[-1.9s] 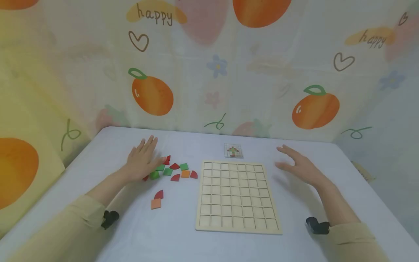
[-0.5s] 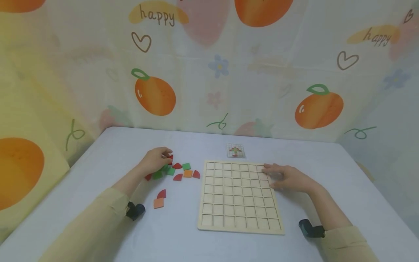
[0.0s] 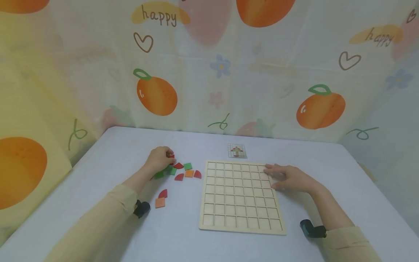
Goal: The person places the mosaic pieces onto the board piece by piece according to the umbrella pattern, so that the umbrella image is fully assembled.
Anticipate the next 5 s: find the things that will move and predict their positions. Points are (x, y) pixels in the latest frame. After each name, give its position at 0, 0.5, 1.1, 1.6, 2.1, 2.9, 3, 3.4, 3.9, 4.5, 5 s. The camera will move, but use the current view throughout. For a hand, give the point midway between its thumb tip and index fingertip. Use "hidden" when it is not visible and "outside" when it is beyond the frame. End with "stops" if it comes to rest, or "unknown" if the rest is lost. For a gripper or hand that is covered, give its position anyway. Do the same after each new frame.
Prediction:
red triangle mosaic piece: (172, 156) (172, 156) (173, 156) (173, 156) (182, 152) (215, 160) (220, 162) (238, 169) (238, 172) stops
left hand: (171, 156) (170, 158) (170, 158) (171, 158) (179, 150) (211, 159) (217, 161) (233, 168) (234, 169) stops

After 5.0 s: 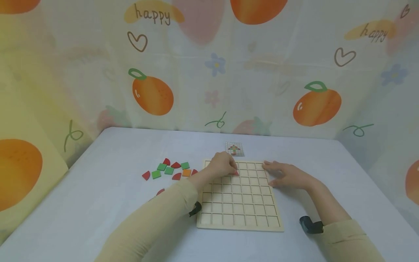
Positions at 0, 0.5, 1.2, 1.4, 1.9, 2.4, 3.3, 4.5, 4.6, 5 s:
red quarter-circle mosaic piece: (167, 162) (167, 162) (167, 162) (167, 162) (167, 162) (167, 162) (167, 161) (168, 159) (169, 157) (181, 155)
left hand: (232, 170) (232, 170) (213, 153) (200, 148) (176, 145) (164, 150) (167, 159) (168, 160) (169, 158) (179, 156)

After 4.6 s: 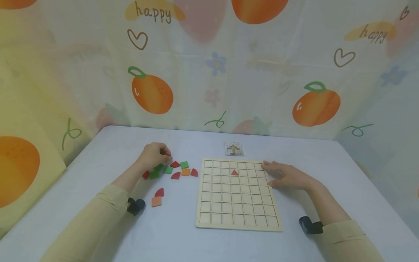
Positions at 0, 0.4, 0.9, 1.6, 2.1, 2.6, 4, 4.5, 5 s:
red quarter-circle mosaic piece: (168, 156) (180, 154) (197, 160) (219, 171) (219, 177) (222, 178) (227, 179) stops
left hand: (168, 157) (178, 155) (197, 160) (217, 168) (218, 172) (220, 175) (207, 163) (179, 153) (173, 160)

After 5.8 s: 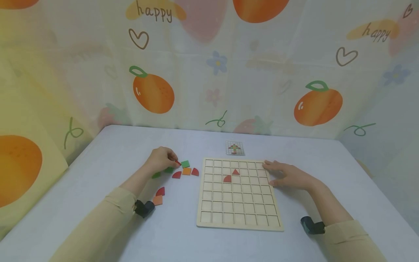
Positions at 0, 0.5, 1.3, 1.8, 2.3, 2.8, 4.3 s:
red quarter-circle mosaic piece: (177, 163) (177, 162) (179, 158) (188, 162) (201, 170) (216, 181) (218, 187)
left hand: (175, 162) (175, 162) (179, 158) (186, 161) (201, 168) (216, 178) (219, 184)

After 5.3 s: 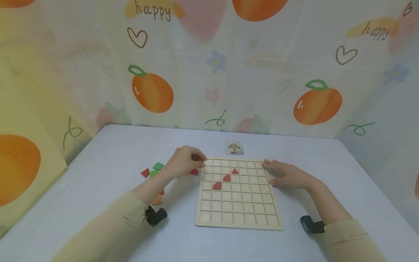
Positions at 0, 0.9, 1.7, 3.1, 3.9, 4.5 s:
green square mosaic piece: (184, 163) (184, 163) (185, 163) (186, 163) (203, 160) (227, 163)
left hand: (202, 163) (183, 156) (182, 162) (183, 161) (199, 158) (223, 161)

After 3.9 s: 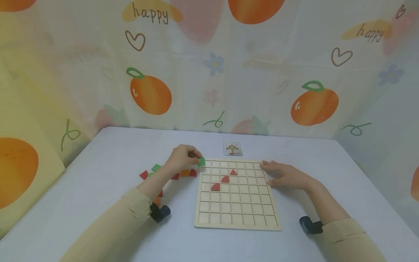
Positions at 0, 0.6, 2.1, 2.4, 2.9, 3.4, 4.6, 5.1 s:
green square mosaic piece: (201, 162) (225, 164) (234, 178) stops
left hand: (197, 160) (221, 162) (230, 174) (231, 175) (230, 175) (216, 163) (170, 162) (168, 167)

